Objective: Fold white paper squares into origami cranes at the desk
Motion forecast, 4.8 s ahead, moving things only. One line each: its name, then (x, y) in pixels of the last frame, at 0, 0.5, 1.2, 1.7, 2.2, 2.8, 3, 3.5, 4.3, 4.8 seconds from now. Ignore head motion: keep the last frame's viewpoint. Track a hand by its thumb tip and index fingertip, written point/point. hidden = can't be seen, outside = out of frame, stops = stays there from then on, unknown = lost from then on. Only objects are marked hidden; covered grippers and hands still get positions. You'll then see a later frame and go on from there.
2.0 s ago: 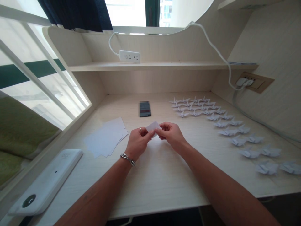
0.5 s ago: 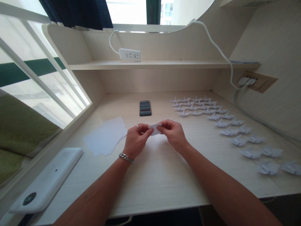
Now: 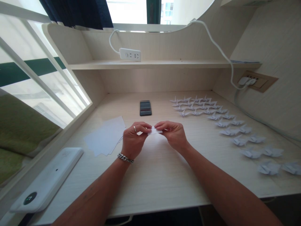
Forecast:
left hand: (152, 131)/(151, 133) (155, 131)/(150, 131) (158, 136)/(154, 133) (156, 133)/(152, 133) (153, 128)/(149, 129) (154, 131)/(151, 131) (153, 128)/(150, 130) (154, 132)/(152, 131) (153, 131)/(152, 131) (157, 130)/(153, 130)
right hand: (156, 131)/(157, 130) (154, 129)/(158, 131) (155, 127)/(157, 129) (153, 135)/(155, 129) (151, 135)/(155, 133) (154, 130)/(155, 131) (154, 130)/(155, 131) (154, 131)/(155, 132) (152, 131)/(153, 133) (156, 122)/(157, 123)

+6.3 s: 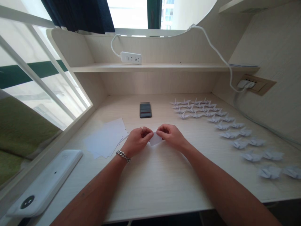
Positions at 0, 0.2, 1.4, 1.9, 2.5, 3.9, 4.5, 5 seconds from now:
folded white paper square: (155, 139) (155, 142) (152, 139) (157, 137) (156, 129) (154, 138) stops
right hand: (157, 133)/(157, 134) (157, 136)/(156, 137) (155, 132)/(155, 135) (156, 129)/(158, 131) (159, 125)/(160, 127) (154, 135)/(154, 135) (153, 136)/(153, 135) (153, 136)/(153, 133)

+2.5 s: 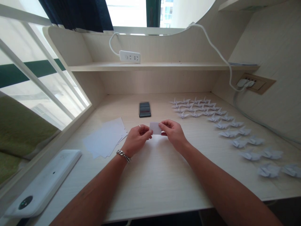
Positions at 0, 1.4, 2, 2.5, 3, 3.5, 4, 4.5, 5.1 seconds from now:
folded white paper square: (156, 129) (153, 138) (153, 140) (152, 139) (152, 139) (152, 138) (152, 140) (153, 141) (154, 140)
left hand: (154, 131)/(152, 134) (152, 135)/(151, 133) (153, 136)/(151, 134) (151, 134)/(150, 133) (150, 135)/(150, 133) (150, 134)/(150, 133) (150, 134)/(150, 134) (152, 137)/(151, 136) (150, 137)/(152, 135)
right hand: (158, 124)/(160, 126) (153, 134)/(153, 134) (152, 135)/(152, 134) (152, 135)/(152, 132) (152, 135)/(151, 131) (153, 135)/(152, 132) (152, 137)/(151, 132) (152, 136)/(151, 136) (153, 138)/(153, 135)

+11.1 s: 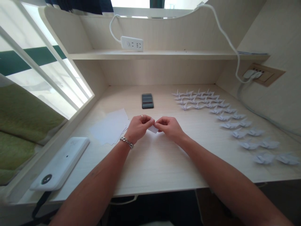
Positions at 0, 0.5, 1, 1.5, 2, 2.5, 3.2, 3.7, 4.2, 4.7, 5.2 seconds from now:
folded white paper square: (153, 127) (154, 127) (153, 129) (153, 129) (152, 126) (152, 128) (150, 125) (148, 123) (151, 127) (152, 127) (154, 129)
left hand: (156, 120)/(154, 124) (156, 120)/(154, 124) (158, 121)/(155, 124) (157, 120)/(154, 123) (154, 117)/(154, 123) (156, 120)/(153, 123) (153, 117)/(150, 120) (150, 115)/(147, 117) (155, 118)/(153, 121) (155, 119)/(153, 121) (157, 121)/(155, 124)

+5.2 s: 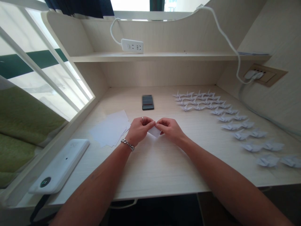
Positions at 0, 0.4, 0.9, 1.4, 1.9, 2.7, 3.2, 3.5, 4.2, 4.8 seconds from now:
folded white paper square: (154, 131) (151, 127) (155, 128) (156, 135) (156, 121) (154, 126) stops
left hand: (158, 122)/(155, 126) (151, 117)/(148, 119) (156, 120)/(154, 124) (151, 133)/(152, 135) (161, 126)/(157, 128) (159, 124)/(157, 124) stops
right hand: (156, 125)/(156, 128) (157, 127)/(157, 130) (156, 124)/(157, 128) (158, 132)/(158, 134) (160, 119)/(159, 121) (157, 125)/(158, 124) (158, 125)/(159, 122) (158, 125)/(158, 123) (160, 123)/(158, 120) (161, 123)/(158, 120)

